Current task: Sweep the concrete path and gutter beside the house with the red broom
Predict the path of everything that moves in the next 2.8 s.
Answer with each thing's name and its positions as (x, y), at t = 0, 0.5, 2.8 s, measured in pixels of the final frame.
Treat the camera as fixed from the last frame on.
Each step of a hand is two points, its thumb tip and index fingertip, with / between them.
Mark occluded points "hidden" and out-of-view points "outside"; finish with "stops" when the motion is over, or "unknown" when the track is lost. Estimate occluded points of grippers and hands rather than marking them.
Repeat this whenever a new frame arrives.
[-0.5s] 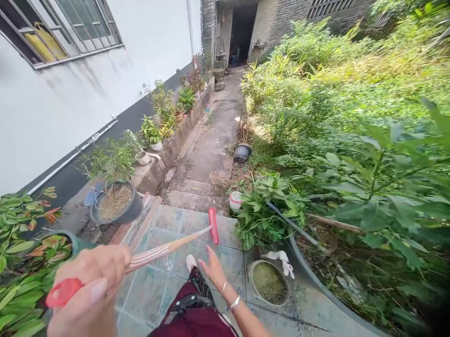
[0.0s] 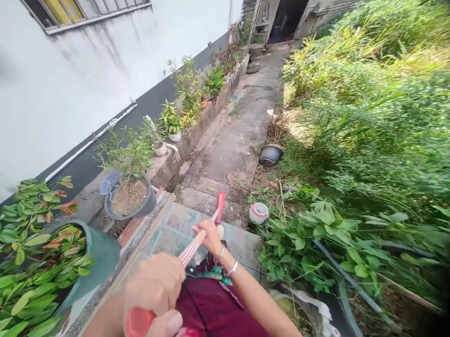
red broom with striped handle: (200, 239) (210, 170) (206, 135)
right hand: (192, 226)/(196, 231) (199, 182)/(203, 183) (203, 147)/(205, 147)

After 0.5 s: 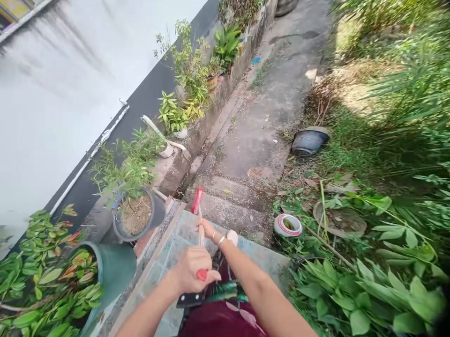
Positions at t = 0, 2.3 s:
red broom with striped handle: (202, 234) (207, 149)
left hand: (220, 281)/(206, 281) (215, 141)/(207, 146)
right hand: (194, 230)/(199, 232) (206, 159)/(209, 160)

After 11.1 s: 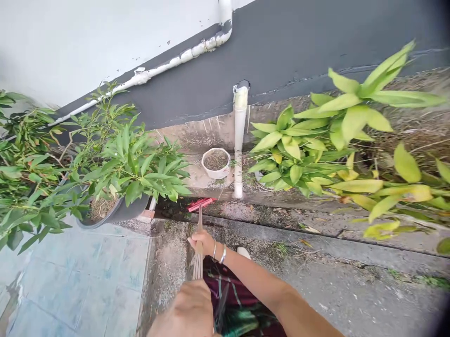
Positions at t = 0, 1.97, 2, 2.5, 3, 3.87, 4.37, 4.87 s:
red broom with striped handle: (199, 248) hidden hidden hidden hidden hidden outside hidden

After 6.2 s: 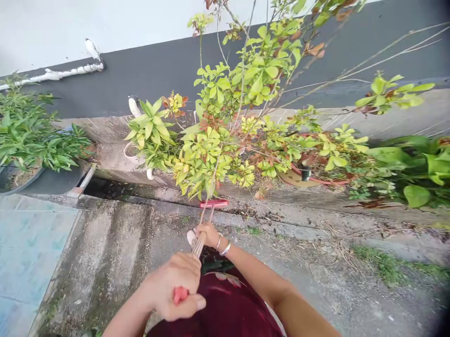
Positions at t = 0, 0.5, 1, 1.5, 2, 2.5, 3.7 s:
red broom with striped handle: (202, 239) (232, 255) (239, 240) (246, 249) (227, 245) (226, 268) outside
left hand: (206, 296)/(184, 291) (211, 307)/(188, 299) (260, 295)/(239, 292) (227, 278)/(207, 285) (262, 312)/(239, 313) (189, 329)/outside outside
right hand: (196, 231)/(201, 238) (223, 248)/(224, 252) (227, 238)/(230, 241) (233, 242)/(234, 248) (214, 236)/(224, 241) (220, 259)/(221, 264) (183, 302)/(196, 308)

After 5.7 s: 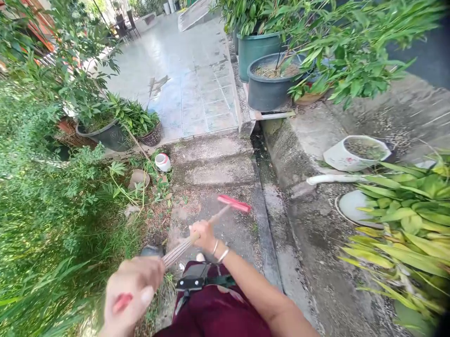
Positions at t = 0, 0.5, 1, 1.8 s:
red broom with striped handle: (194, 237) (172, 211) (143, 216) (116, 215)
left hand: (151, 289)/(140, 303) (161, 224)/(146, 233) unknown
right hand: (189, 233)/(193, 238) (175, 209)/(179, 214) (136, 210)/(144, 215) (120, 220)/(126, 221)

